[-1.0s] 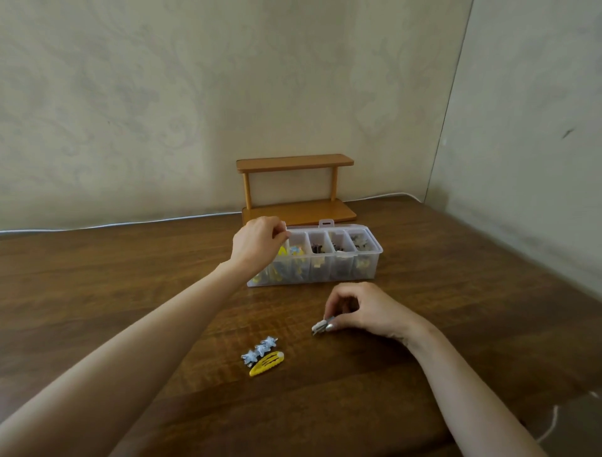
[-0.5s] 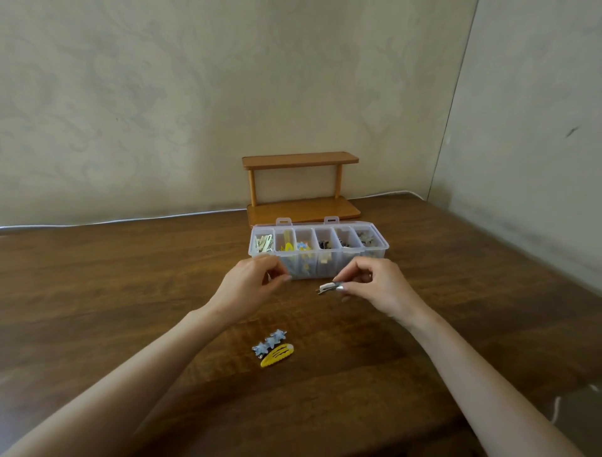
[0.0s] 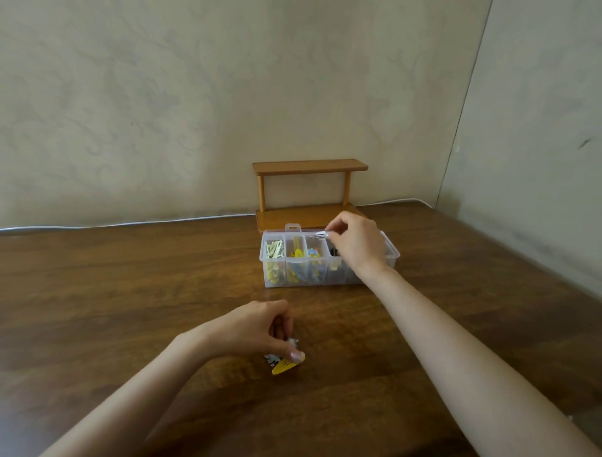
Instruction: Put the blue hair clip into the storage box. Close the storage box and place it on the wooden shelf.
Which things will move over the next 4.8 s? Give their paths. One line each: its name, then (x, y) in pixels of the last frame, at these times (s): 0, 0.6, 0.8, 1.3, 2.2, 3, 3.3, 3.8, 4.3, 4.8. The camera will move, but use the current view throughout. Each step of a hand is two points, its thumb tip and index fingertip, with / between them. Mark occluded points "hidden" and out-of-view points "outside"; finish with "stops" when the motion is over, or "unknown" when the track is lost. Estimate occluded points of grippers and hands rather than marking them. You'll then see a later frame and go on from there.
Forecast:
pale blue and silver hair clip: (322, 235) (315, 249) (315, 250) (315, 248) hidden hidden hidden hidden hidden hidden
blue star hair clip: (280, 353) (293, 326) (290, 319) (289, 298) (314, 249) stops
yellow snap hair clip: (288, 364) (288, 364) (288, 364) (288, 364) (290, 342) (283, 253) (295, 242) hidden hidden hidden
left hand: (305, 357)/(294, 333) (302, 332)/(298, 313) (294, 322)/(292, 305) (281, 302)/(281, 286) (303, 350)/(298, 332) (283, 254)/(286, 238) (295, 237)/(297, 228) (296, 238)/(293, 221) (257, 233)/(266, 243) (262, 240)/(267, 230)
right hand: (330, 229)/(328, 228) (316, 235)/(314, 246) (318, 236)/(317, 245) (305, 285)/(291, 278) (317, 240)/(319, 237) (331, 258)/(327, 252) (331, 264)/(326, 251) (336, 259)/(332, 246) (391, 233)/(384, 235) (384, 238)/(384, 224)

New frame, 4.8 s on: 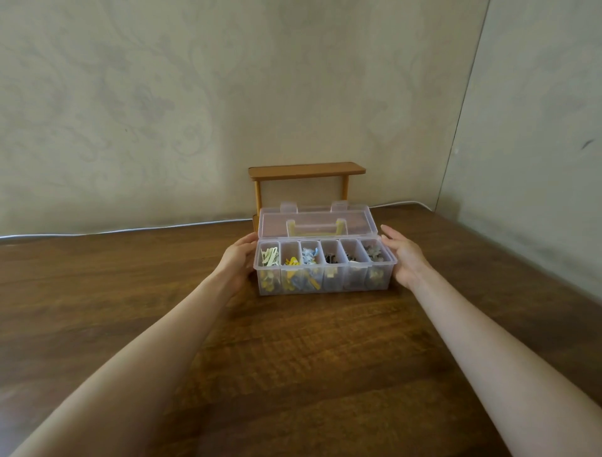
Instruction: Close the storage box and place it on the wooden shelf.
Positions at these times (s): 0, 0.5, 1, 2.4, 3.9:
clear storage box with yellow handle: (325, 267) (325, 271) (326, 269) (321, 248) (314, 211)
left hand: (257, 247)/(263, 237) (244, 228)/(265, 227) (261, 248)/(261, 239) (279, 236)/(263, 240) (283, 220)/(274, 211)
right hand: (381, 243)/(381, 229) (404, 209)/(376, 220) (384, 249)/(379, 234) (363, 227)/(369, 234) (347, 215)/(356, 203)

